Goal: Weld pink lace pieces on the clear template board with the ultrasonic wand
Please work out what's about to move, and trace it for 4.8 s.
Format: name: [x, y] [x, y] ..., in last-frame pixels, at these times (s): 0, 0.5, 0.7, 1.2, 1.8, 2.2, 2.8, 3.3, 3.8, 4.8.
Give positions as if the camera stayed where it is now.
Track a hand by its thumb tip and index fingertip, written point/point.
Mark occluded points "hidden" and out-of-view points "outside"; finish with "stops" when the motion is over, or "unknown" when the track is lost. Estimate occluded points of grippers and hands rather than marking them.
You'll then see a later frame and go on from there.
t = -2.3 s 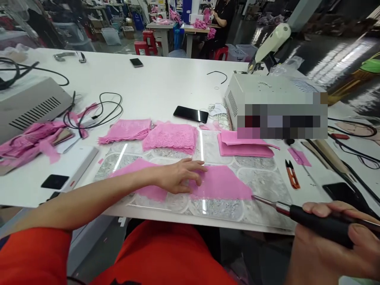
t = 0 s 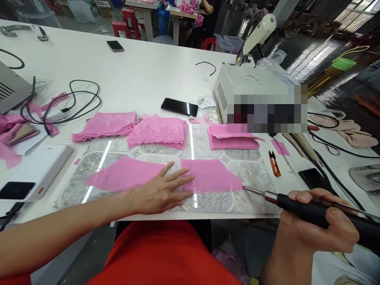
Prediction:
black ultrasonic welding wand: [338, 219] [307, 211] [290, 211] [264, 206] [262, 206] [249, 208] [205, 225] [202, 224] [200, 218] [149, 194]
left hand: [181, 201]/[193, 196] [169, 183]/[191, 185] [170, 184]/[192, 187] [173, 186]/[191, 186] [174, 187]/[191, 186] [160, 182]/[173, 181] [134, 208]/[149, 193] [133, 208]/[146, 195] [133, 209]/[147, 195] [74, 195]/[98, 186]
right hand: [324, 215]/[329, 203] [321, 218]/[318, 202] [282, 212]/[279, 194] [237, 200]/[233, 187] [233, 200]/[229, 190] [236, 204]/[231, 190] [186, 220]/[183, 204] [185, 221]/[181, 204] [184, 215]/[181, 200] [141, 194]/[137, 180]

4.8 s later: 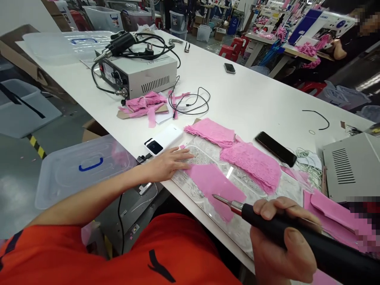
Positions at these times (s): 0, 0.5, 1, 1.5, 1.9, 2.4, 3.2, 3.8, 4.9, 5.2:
black ultrasonic welding wand: [318, 245] [275, 214] [299, 219] [346, 236] [368, 253] [372, 255] [257, 192] [238, 180] [248, 181] [250, 174]
left hand: [177, 166]/[191, 169] [178, 165]/[197, 168] [199, 169]/[208, 170] [209, 174]/[214, 172] [211, 176]/[218, 172] [211, 176]/[219, 172] [180, 163]/[199, 170] [182, 165]/[200, 169] [178, 161]/[196, 162] [174, 177]/[190, 176]
right hand: [288, 230]/[290, 215] [250, 197]/[253, 185] [268, 199]/[273, 189] [304, 212]/[314, 200] [316, 222]/[325, 212] [319, 226]/[328, 212] [233, 179]/[238, 169] [214, 170]/[220, 162] [224, 169]/[228, 164] [227, 162]/[230, 158]

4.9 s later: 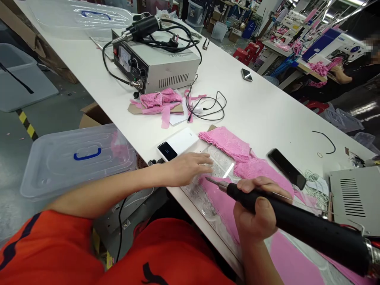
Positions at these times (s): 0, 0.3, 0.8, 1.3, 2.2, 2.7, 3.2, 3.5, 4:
black ultrasonic welding wand: [294, 220] [293, 211] [286, 206] [333, 219] outside outside outside outside outside
left hand: [192, 170]/[211, 174] [185, 187]/[203, 188] [188, 189]/[202, 188] [188, 188]/[208, 188] [238, 217]/[245, 211] [236, 219]/[245, 215] [238, 220]/[245, 215] stops
right hand: [258, 196]/[265, 192] [260, 188]/[264, 184] [252, 186]/[258, 182] [289, 191]/[297, 189] [356, 227]/[365, 224] [370, 244]/outside [379, 273]/outside [366, 264]/[374, 259] [360, 261]/[365, 256]

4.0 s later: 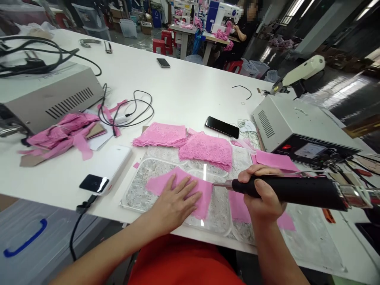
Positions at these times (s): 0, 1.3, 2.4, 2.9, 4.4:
black ultrasonic welding wand: [291, 190] [223, 163] [217, 166] [215, 165] [182, 175]
left hand: [197, 204]/[201, 195] [157, 200]/[161, 190] [156, 202]/[160, 191] [156, 202]/[160, 191] [151, 205]/[154, 196]
right hand: [258, 182]/[259, 177] [200, 158]/[204, 156] [195, 162]/[198, 158] [193, 162]/[197, 160] [160, 172]/[164, 169]

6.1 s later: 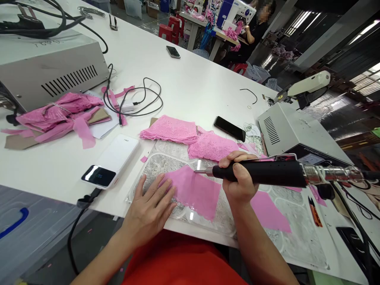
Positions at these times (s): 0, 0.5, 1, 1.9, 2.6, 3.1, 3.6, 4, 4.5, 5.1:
black ultrasonic welding wand: [262, 173] [294, 188] [287, 185] [322, 214] [322, 214] [330, 227] [328, 226] [345, 230] outside [339, 206]
left hand: [172, 200]/[178, 189] [172, 200]/[179, 189] [173, 198]/[180, 189] [193, 225]/[205, 218] [199, 230]/[211, 223] [201, 237]/[215, 230] [200, 235]/[213, 229] [203, 236]/[217, 230] [220, 235]/[228, 220] [250, 230]/[248, 209]
right hand: [233, 165]/[237, 163] [260, 177]/[262, 174] [254, 175]/[257, 173] [283, 203]/[283, 195] [280, 201]/[282, 196] [288, 215]/[286, 206] [285, 214]/[282, 207] [302, 217]/[299, 208] [332, 216]/[334, 207] [302, 190]/[306, 186]

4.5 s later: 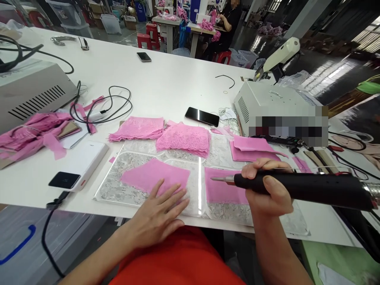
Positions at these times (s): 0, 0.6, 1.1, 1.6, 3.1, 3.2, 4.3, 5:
black ultrasonic welding wand: [302, 187] [276, 168] [283, 169] [278, 169] [279, 172] [279, 172] [322, 177] [299, 170]
left hand: [182, 218]/[190, 202] [216, 210]/[216, 191] [220, 210]/[217, 185] [218, 208]/[216, 184] [210, 220]/[214, 202] [210, 220]/[214, 202] [210, 211]/[216, 199] [215, 194]/[218, 182]
right hand: [265, 178]/[266, 170] [246, 160]/[250, 156] [253, 162]/[257, 157] [250, 161]/[253, 157] [250, 168]/[251, 165] [250, 167]/[251, 164] [285, 169]/[283, 164] [269, 163]/[271, 159]

